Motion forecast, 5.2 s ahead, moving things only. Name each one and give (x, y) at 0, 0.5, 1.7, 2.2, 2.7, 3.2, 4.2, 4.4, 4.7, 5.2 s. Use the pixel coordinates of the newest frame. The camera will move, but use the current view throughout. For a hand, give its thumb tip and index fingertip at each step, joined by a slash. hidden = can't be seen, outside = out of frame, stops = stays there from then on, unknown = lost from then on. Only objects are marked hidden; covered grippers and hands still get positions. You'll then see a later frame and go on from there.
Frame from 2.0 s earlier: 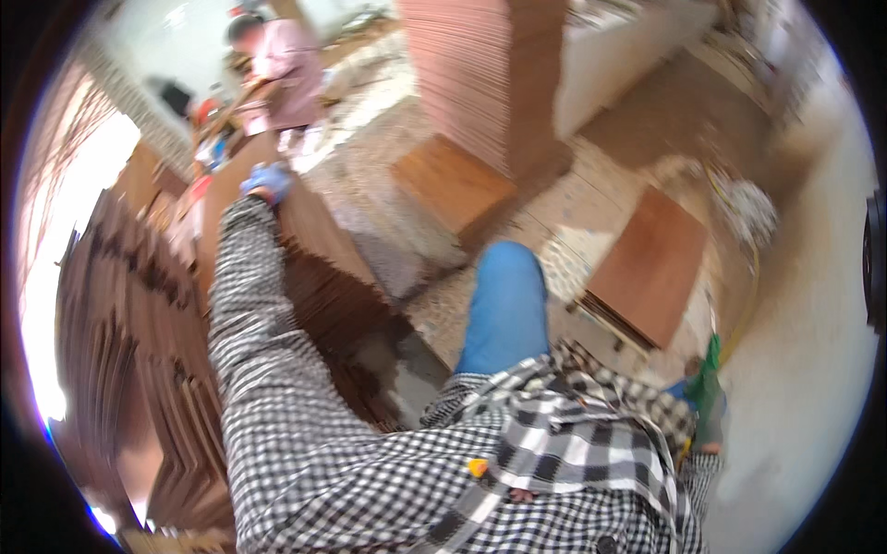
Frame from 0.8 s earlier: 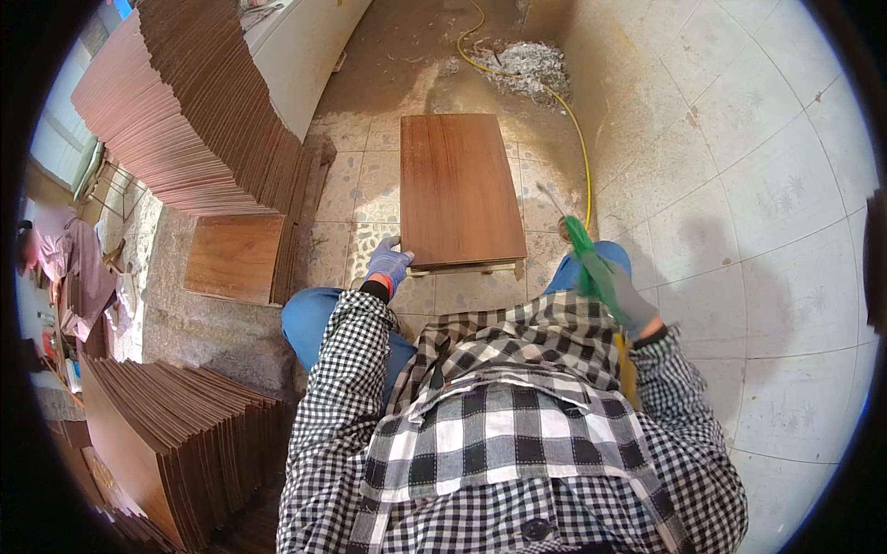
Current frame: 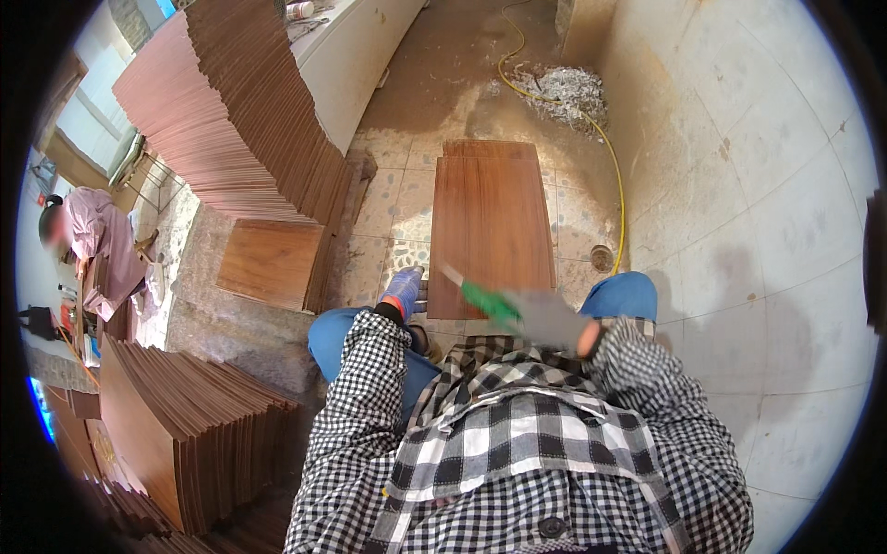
green air blow gun: (485, 299) (480, 238) (505, 269) (526, 290) (621, 273) (478, 249) (552, 217) (479, 254) (496, 223) (647, 258)
brown wood-grain panel: (489, 235) (486, 236) (479, 250) (475, 247) (462, 225) (362, 214) (392, 207) (410, 205) (406, 210) (452, 183)
left hand: (422, 269)/(424, 272) (433, 261)/(424, 266) (417, 259)/(421, 268) (419, 256)/(413, 265) (391, 238)/(394, 237) (372, 226)/(428, 215) (403, 229)/(466, 240) (409, 232)/(469, 236) (437, 232)/(475, 226) (398, 218)/(414, 222)
right hand: (497, 307)/(507, 293) (479, 256)/(496, 250) (515, 292)/(522, 280) (537, 297)/(536, 284) (620, 313)/(617, 288) (497, 298)/(497, 255) (562, 229)/(565, 211) (512, 248)/(513, 221) (525, 264)/(512, 230) (644, 298)/(633, 269)

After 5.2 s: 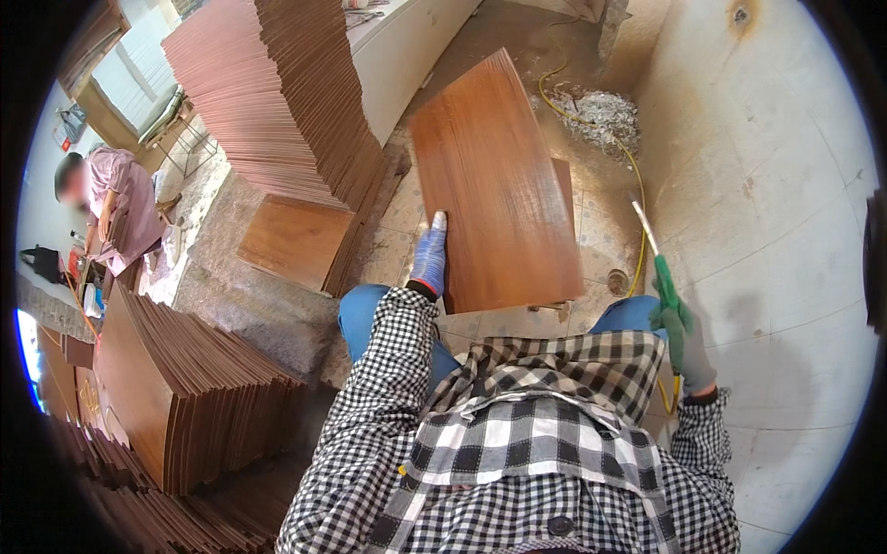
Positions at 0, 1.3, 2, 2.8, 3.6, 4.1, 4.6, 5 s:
green air blow gun: (664, 280) (588, 266) (588, 285) (577, 349) (526, 300) (523, 247) (564, 365) (641, 296)
brown wood-grain panel: (493, 187) (140, 318) (128, 390) stops
brown wood-grain panel: (540, 230) (540, 230) (540, 230) (518, 224) (513, 245) (508, 257) (502, 259) (491, 229)
left hand: (434, 213)/(447, 221) (108, 355)/(112, 354) (190, 340)/(171, 328) (461, 270)/(455, 274) (459, 319)/(459, 320) (453, 258)/(450, 269) (443, 255)/(445, 261) (418, 237)/(420, 230)
right hand: (657, 316)/(650, 289) (600, 278)/(587, 278) (590, 299)/(583, 301) (585, 364)/(595, 338) (527, 328)/(542, 309) (523, 266)/(536, 258) (580, 375)/(580, 351) (629, 324)/(629, 294)

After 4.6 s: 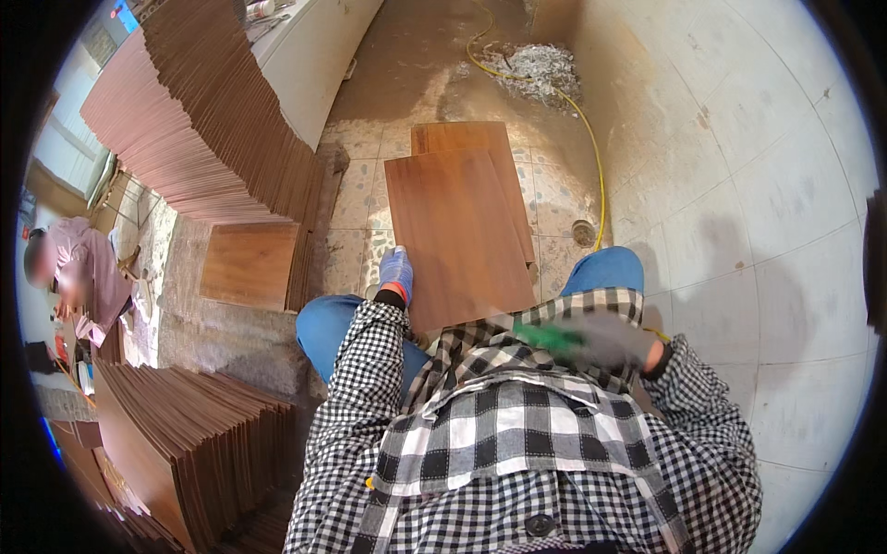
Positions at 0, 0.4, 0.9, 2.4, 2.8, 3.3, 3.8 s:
green air blow gun: (541, 335) (606, 251) (420, 293) (517, 122) (571, 229) (571, 190) (487, 292)
brown wood-grain panel: (456, 238) (436, 212) (355, 196) (375, 195) (375, 192) (428, 193) (399, 198)
left hand: (398, 245)/(402, 250) (369, 233)/(370, 225) (377, 212)/(421, 207) (389, 216)/(440, 221) (381, 213)/(410, 214) (378, 210)/(385, 215) (358, 228)/(364, 225)
right hand: (558, 343)/(554, 317) (599, 282)/(593, 250) (451, 316)/(435, 270) (500, 168)/(499, 161) (578, 259)/(563, 244) (560, 241)/(554, 220) (525, 303)/(503, 275)

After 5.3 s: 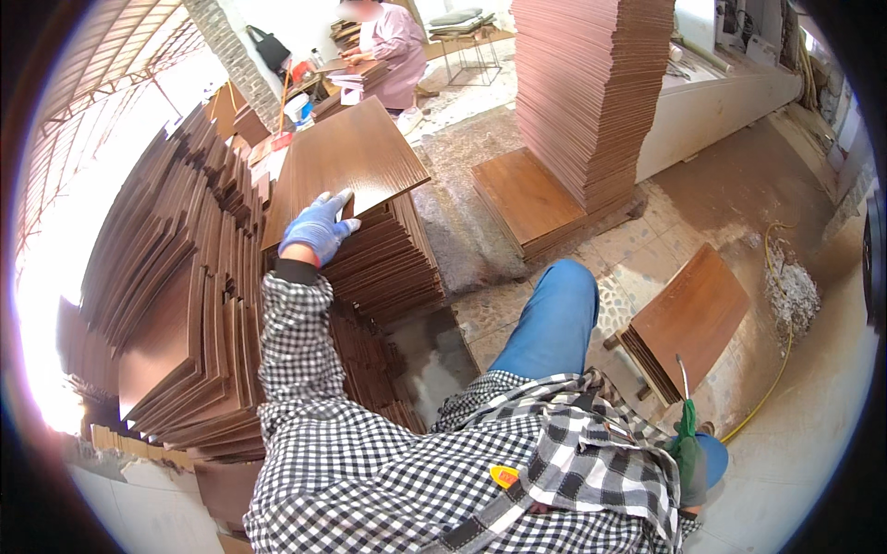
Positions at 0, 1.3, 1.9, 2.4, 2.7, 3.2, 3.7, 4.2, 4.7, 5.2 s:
green air blow gun: (687, 420) (660, 405) (677, 450) (677, 413) (681, 343) (711, 388) (658, 365) (699, 415) (638, 492) (621, 409)
brown wood-grain panel: (344, 166) (324, 169) stops
brown wood-grain panel: (690, 319) (690, 319) (700, 328) (684, 339) (665, 350) (660, 349) (668, 343) (663, 348) (658, 334) (645, 222)
left hand: (357, 224)/(344, 193) (617, 255)/(618, 257) (631, 332)/(619, 312) (605, 359)/(602, 359) (611, 348)/(606, 348) (624, 310)/(624, 325) (633, 303)/(638, 325) (628, 307)/(627, 321) (620, 293)/(616, 290) (650, 255)/(670, 289)
right hand: (696, 435)/(681, 437) (653, 424)/(664, 406) (657, 474)/(676, 461) (655, 427)/(669, 423) (660, 362)/(675, 361) (700, 394)/(704, 389) (667, 373)/(673, 367) (697, 420)/(698, 416) (649, 508)/(665, 492) (616, 446)/(649, 401)

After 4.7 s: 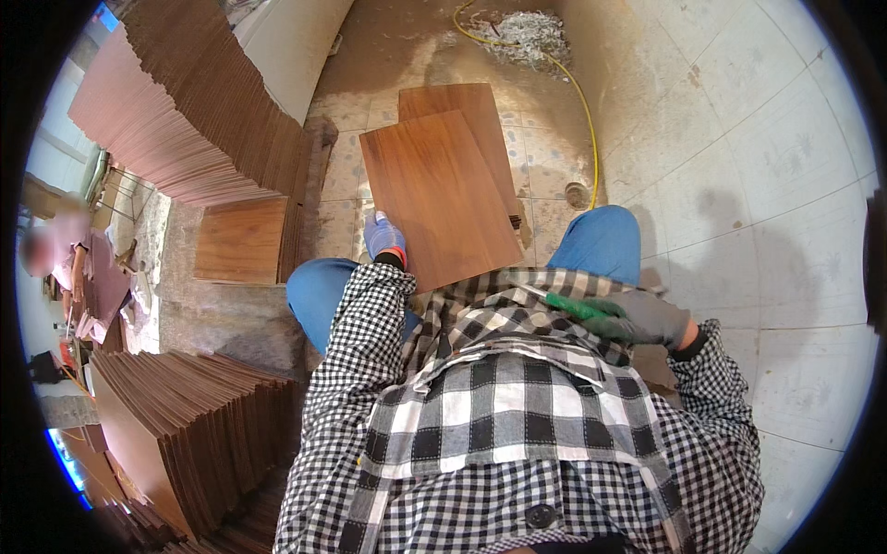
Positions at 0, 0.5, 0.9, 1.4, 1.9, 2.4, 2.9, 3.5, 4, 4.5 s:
green air blow gun: (571, 307) (463, 306) (452, 329) (515, 254) (509, 118) (474, 263) (534, 273) (500, 215) (546, 193) (545, 199)
brown wood-grain panel: (438, 199) (319, 159) (326, 171) (334, 166) (364, 163) (343, 169) (414, 150) (380, 161) (125, 343) (144, 403)
left hand: (378, 210)/(375, 210) (356, 169)/(399, 170) (356, 174)/(406, 170) (359, 170)/(422, 170) (384, 169)/(448, 177) (378, 173)/(428, 172) (362, 171)/(370, 181) (339, 189)/(349, 189) (94, 398)/(103, 400) (127, 456)/(125, 465)
right hand: (595, 307)/(591, 280) (499, 328)/(474, 275) (492, 310)/(463, 265) (535, 268)/(522, 224) (495, 153)/(490, 136) (511, 273)/(487, 250) (558, 267)/(549, 240) (528, 210)/(499, 193) (554, 200)/(544, 204) (553, 208)/(548, 211)

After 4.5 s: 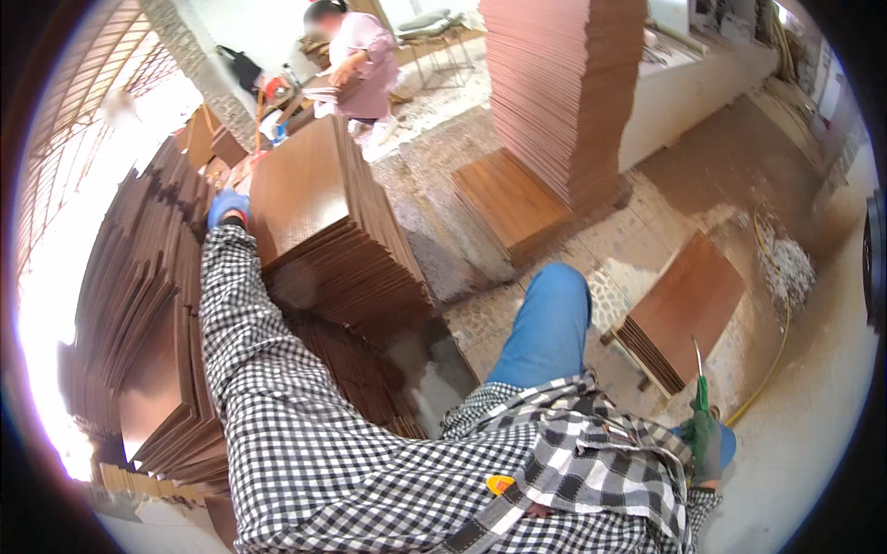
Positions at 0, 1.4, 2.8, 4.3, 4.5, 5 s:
green air blow gun: (701, 402) (698, 408) (674, 462) (627, 427) (736, 359) (768, 306)
brown wood-grain panel: (298, 187) (264, 192) stops
brown wood-grain panel: (686, 305) (686, 307) (653, 320) (630, 222) (642, 232) (648, 248)
left hand: (237, 189)/(226, 191) (618, 322)/(612, 328) (612, 287)/(607, 283) (634, 252)/(663, 296) (640, 259)/(668, 307) (642, 271)/(666, 318)
right hand: (699, 414)/(693, 412) (682, 424)/(686, 418) (668, 473)/(679, 455) (665, 431)/(678, 400) (729, 370)/(730, 359) (748, 319)/(736, 317)

